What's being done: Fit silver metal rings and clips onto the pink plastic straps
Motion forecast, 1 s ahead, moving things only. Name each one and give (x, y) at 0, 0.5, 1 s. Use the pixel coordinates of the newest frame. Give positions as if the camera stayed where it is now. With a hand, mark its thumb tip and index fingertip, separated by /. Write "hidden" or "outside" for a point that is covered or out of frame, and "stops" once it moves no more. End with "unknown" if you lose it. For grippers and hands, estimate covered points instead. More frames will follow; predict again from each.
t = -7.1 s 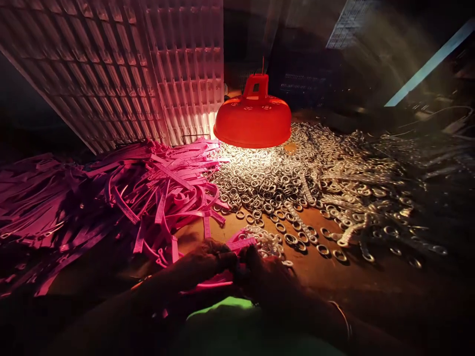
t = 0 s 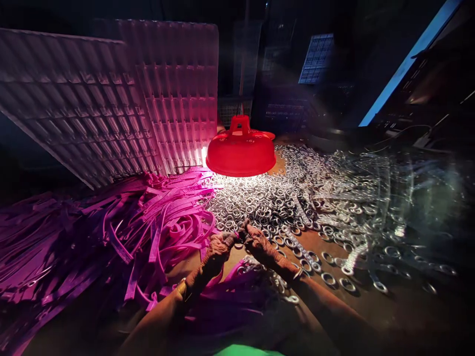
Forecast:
pink plastic strap: (217, 272) (207, 272) (249, 310)
silver metal ring: (240, 234) (240, 238) (259, 311)
left hand: (238, 236)/(234, 246) (239, 237)/(232, 247) (255, 306)/(249, 325)
right hand: (241, 233)/(243, 239) (237, 248)/(237, 247) (255, 322)/(251, 313)

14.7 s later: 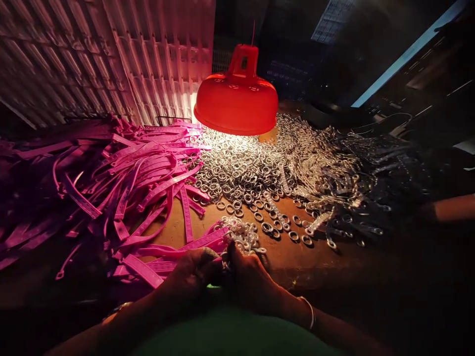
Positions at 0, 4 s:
left hand: (224, 261)/(221, 274) (152, 142)/(155, 142)
right hand: (220, 272)/(219, 253) (236, 180)/(226, 186)

